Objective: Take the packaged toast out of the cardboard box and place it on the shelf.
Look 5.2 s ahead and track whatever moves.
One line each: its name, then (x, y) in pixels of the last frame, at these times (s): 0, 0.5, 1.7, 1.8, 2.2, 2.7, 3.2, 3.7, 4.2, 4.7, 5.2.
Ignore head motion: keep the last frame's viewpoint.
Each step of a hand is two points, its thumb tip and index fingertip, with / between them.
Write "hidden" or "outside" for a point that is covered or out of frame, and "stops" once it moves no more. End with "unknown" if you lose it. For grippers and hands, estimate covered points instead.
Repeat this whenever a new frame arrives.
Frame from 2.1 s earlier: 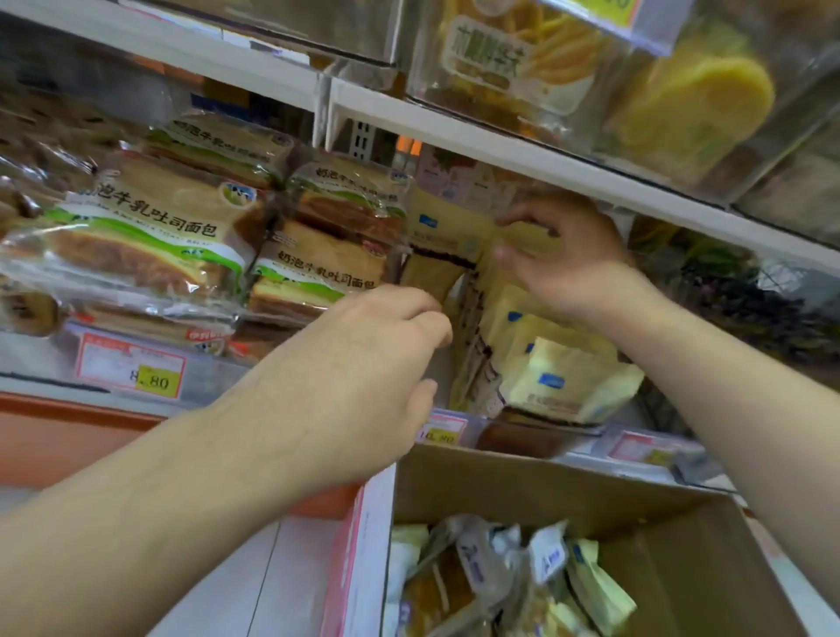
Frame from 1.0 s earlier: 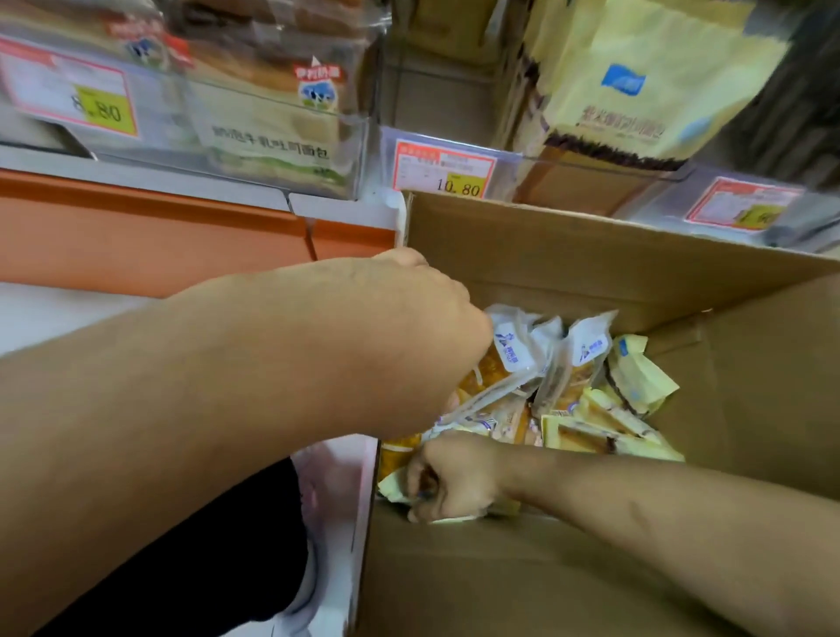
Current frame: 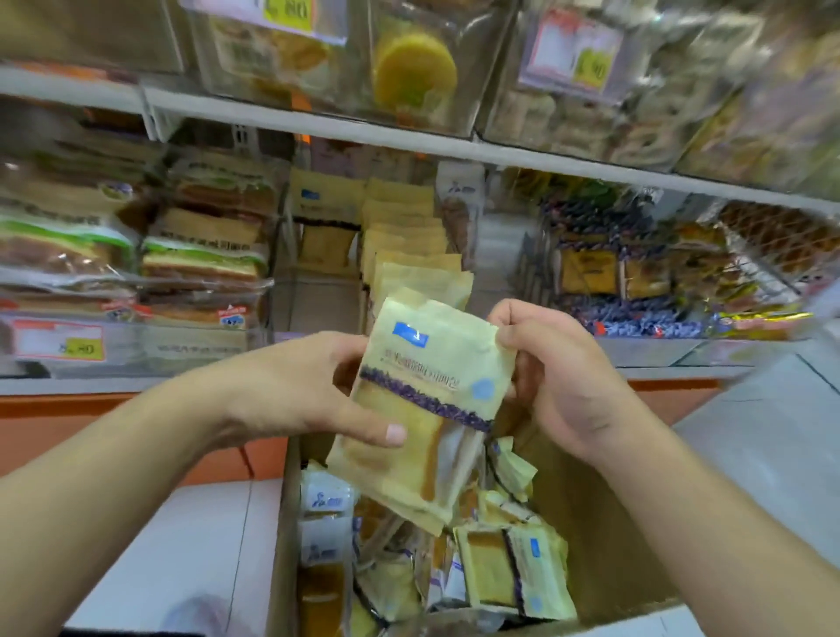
yellow toast packet: (420, 410) (421, 340) (320, 220) (317, 222) (320, 225) (321, 222) (347, 220) stops
yellow toast packet: (514, 569) (514, 569) (514, 569) (514, 569) (514, 569) (514, 569) (514, 569) (534, 572) (536, 564) (521, 440) (393, 267)
left hand: (402, 442)/(423, 388) (387, 364)/(392, 327) (288, 283)/(291, 240) (292, 277)/(294, 232) (295, 271)/(294, 229) (310, 272)/(307, 234) (462, 414)/(468, 377) (533, 550)/(542, 514) (511, 530)/(520, 535) (508, 394)/(503, 392) (374, 223)/(364, 216)
right hand: (500, 346)/(502, 349) (434, 358)/(447, 331) (327, 231)/(339, 211) (324, 236)/(342, 216) (329, 225)/(343, 207) (343, 210)/(348, 176) (564, 378)/(570, 361) (575, 450)/(596, 426) (574, 447)/(595, 426) (605, 343)/(571, 366) (416, 292)/(424, 248)

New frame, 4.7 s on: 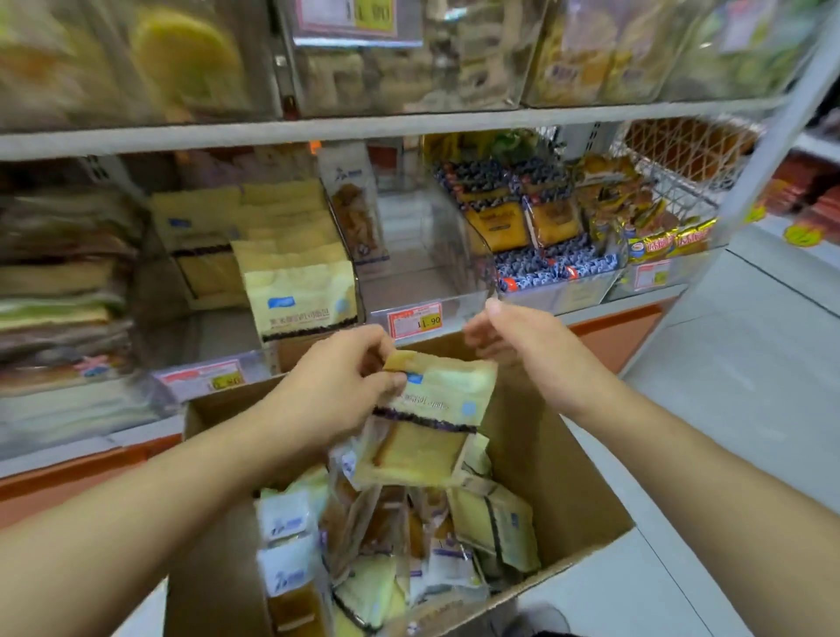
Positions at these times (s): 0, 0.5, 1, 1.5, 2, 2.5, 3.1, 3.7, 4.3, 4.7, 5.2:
yellow toast packet: (423, 420) (170, 270) (145, 214) (175, 237) (200, 265) stops
yellow toast packet: (496, 525) (496, 525) (496, 525) (496, 525) (496, 525) (496, 525) (496, 525) (513, 530) (509, 511) (400, 423) (234, 338)
left hand: (404, 377)/(394, 376) (163, 234)/(144, 229) (124, 224)/(117, 167) (145, 234)/(143, 177) (148, 241)/(169, 210) (183, 252)/(184, 205) (418, 420)/(429, 388) (498, 508)/(511, 501) (489, 488)/(477, 490) (385, 386)/(374, 387) (213, 298)/(196, 293)
right hand: (482, 301)/(462, 332) (251, 296)/(243, 247) (213, 223)/(207, 187) (212, 237)/(206, 204) (229, 251)/(221, 225) (218, 226)/(231, 200) (493, 384)/(504, 346) (502, 397)/(523, 395) (497, 393)/(519, 390) (427, 295)/(434, 326) (274, 339)/(293, 301)

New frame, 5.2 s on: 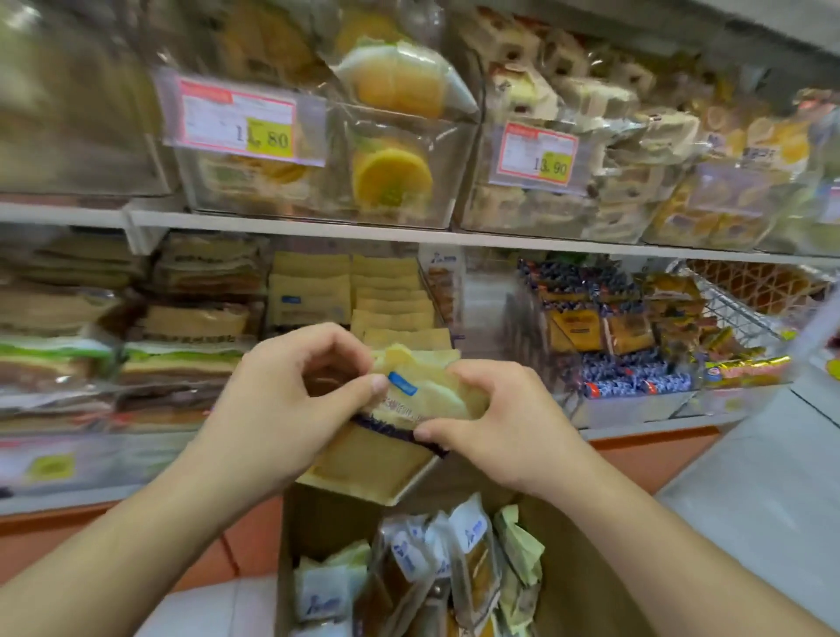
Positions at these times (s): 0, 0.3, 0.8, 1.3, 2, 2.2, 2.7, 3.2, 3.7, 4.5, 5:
yellow toast packet: (391, 427) (310, 353) (292, 303) (311, 312) (308, 338) (307, 335) (308, 346) (311, 361) stops
yellow toast packet: (520, 552) (520, 552) (520, 552) (520, 552) (520, 552) (520, 552) (520, 552) (520, 552) (520, 552) (516, 566) (514, 518)
left hand: (382, 386)/(373, 381) (308, 362)/(298, 303) (289, 332)/(280, 293) (285, 318)/(283, 281) (274, 316)/(286, 291) (267, 311)/(284, 285) (266, 314)/(286, 284) (337, 356)/(346, 323) (456, 558)/(469, 527) (530, 586)/(522, 565) (522, 547)/(523, 529)
right hand: (413, 428)/(425, 389) (377, 345)/(371, 328) (352, 293)/(336, 281) (344, 305)/(352, 294) (330, 328)/(330, 304) (331, 319)/(336, 303) (334, 326)/(340, 322) (413, 352)/(415, 335) (567, 505)/(555, 477) (619, 521)/(608, 517) (597, 507)/(598, 480)

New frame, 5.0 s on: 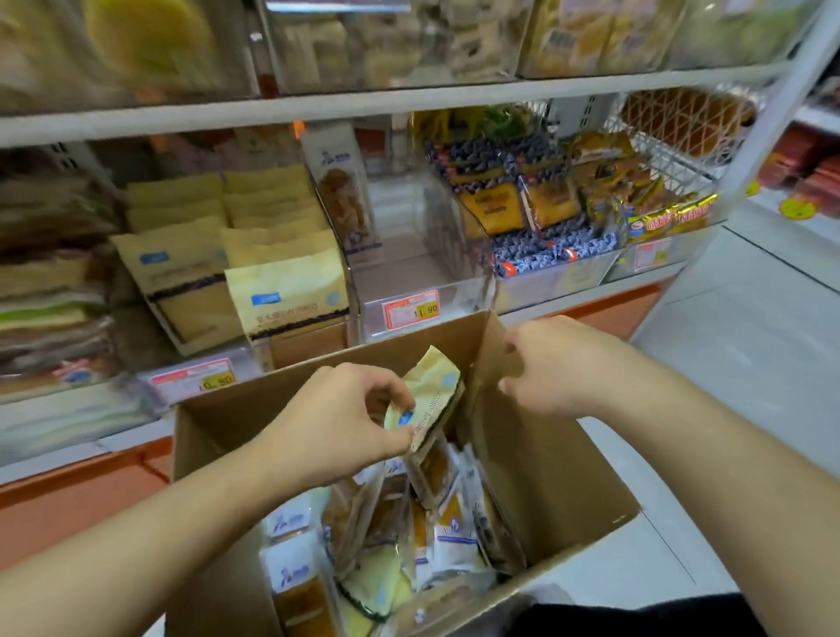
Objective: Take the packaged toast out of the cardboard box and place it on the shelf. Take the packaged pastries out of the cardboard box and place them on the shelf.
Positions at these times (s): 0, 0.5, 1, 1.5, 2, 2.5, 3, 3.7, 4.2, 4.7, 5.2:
yellow toast packet: (427, 407) (291, 380) (153, 237) (178, 258) (179, 279) (193, 299) (185, 300) stops
white and clear pastry packet: (352, 519) (352, 519) (352, 519) (352, 519) (352, 519) (352, 519) (352, 519) (352, 519) (337, 505) (335, 494) (336, 425)
left hand: (417, 431)/(418, 415) (218, 340)/(205, 301) (56, 272)/(42, 217) (87, 277)/(78, 228) (111, 271)/(118, 239) (128, 286)/(138, 255) (135, 276)/(136, 227) (219, 497)/(248, 427) (210, 485)/(239, 414) (229, 484)/(249, 431) (325, 431)/(337, 406)
right hand: (501, 379)/(507, 354) (299, 398)/(275, 339) (152, 258)/(114, 197) (190, 270)/(193, 231) (204, 265)/(199, 228) (207, 286)/(218, 255) (196, 246)/(204, 209) (340, 523)/(334, 505) (357, 529)/(335, 505) (376, 487)/(341, 482) (409, 379)/(356, 381)

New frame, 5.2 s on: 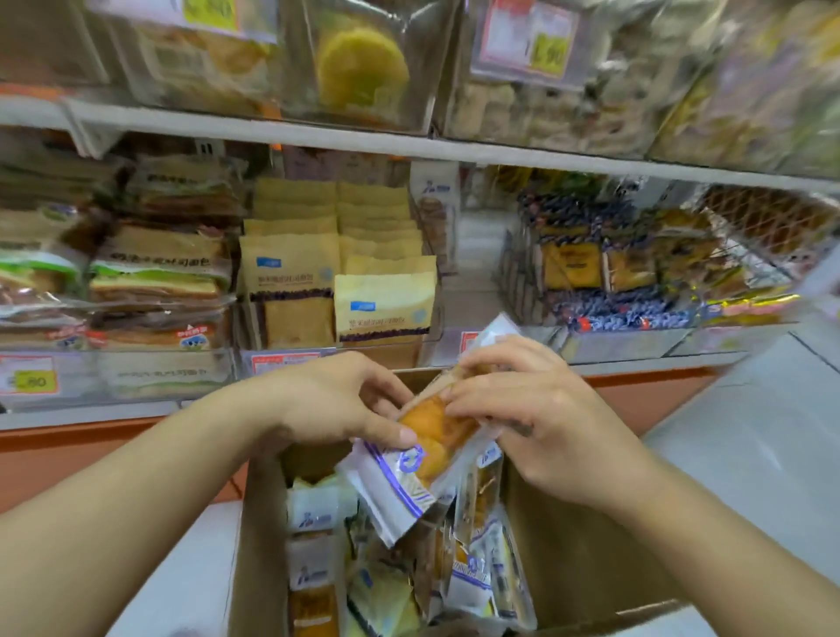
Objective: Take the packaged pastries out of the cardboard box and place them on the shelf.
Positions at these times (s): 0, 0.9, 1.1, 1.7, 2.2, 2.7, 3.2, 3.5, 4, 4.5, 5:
white and clear pastry packet: (427, 440) (545, 284) (548, 261) (488, 240) (475, 225) (478, 225) (480, 213) stops
white and clear pastry packet: (428, 485) (428, 485) (428, 485) (428, 485) (428, 485) (428, 485) (428, 485) (413, 511) (417, 519) (440, 468) (500, 367)
left hand: (416, 444)/(424, 421) (509, 314)/(521, 265) (492, 297)/(504, 232) (467, 227)/(484, 196) (449, 231)/(463, 193) (452, 228)/(465, 189) (443, 347)/(458, 311) (406, 445)/(417, 405) (406, 433)/(410, 409) (426, 466)/(433, 400) (512, 370)/(523, 340)
right hand: (496, 412)/(452, 403) (574, 293)/(637, 236) (569, 272)/(630, 230) (499, 230)/(514, 164) (477, 222)/(491, 171) (479, 221)/(504, 161) (471, 372)/(478, 348) (439, 499)/(418, 456) (460, 479)/(447, 481) (457, 425)/(454, 429) (572, 292)/(564, 283)

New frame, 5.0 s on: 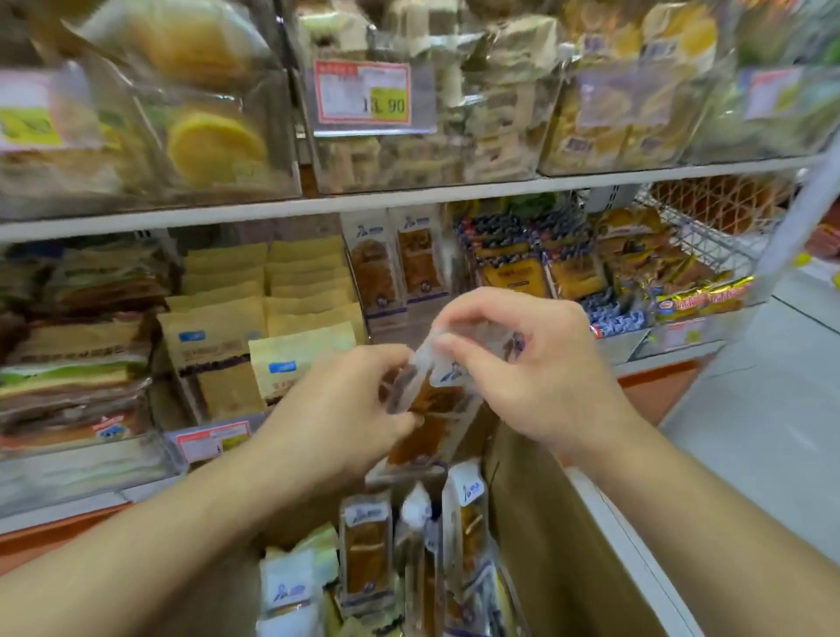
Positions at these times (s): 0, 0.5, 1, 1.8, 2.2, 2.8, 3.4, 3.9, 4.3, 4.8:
white and clear pastry packet: (433, 407) (439, 280) (433, 262) (426, 258) stops
white and clear pastry packet: (466, 525) (466, 525) (466, 525) (466, 525) (466, 525) (489, 542) (448, 530) (418, 404) (462, 334) (418, 292)
left hand: (421, 417)/(429, 383) (439, 290)/(434, 260) (434, 270)/(423, 245) (470, 297)/(442, 236) (352, 505)/(354, 436) (343, 512)/(353, 460) (374, 526)/(374, 450) (392, 423)/(386, 378) (422, 354)/(423, 281) (346, 353)/(351, 290)
right hand: (450, 332)/(441, 324) (524, 344)/(522, 299) (515, 355)/(506, 302) (503, 360)/(501, 315) (447, 473)/(429, 437) (468, 493)/(449, 487) (425, 463)/(421, 473) (470, 330)/(451, 304) (441, 341)/(436, 303) (395, 307)/(399, 283)

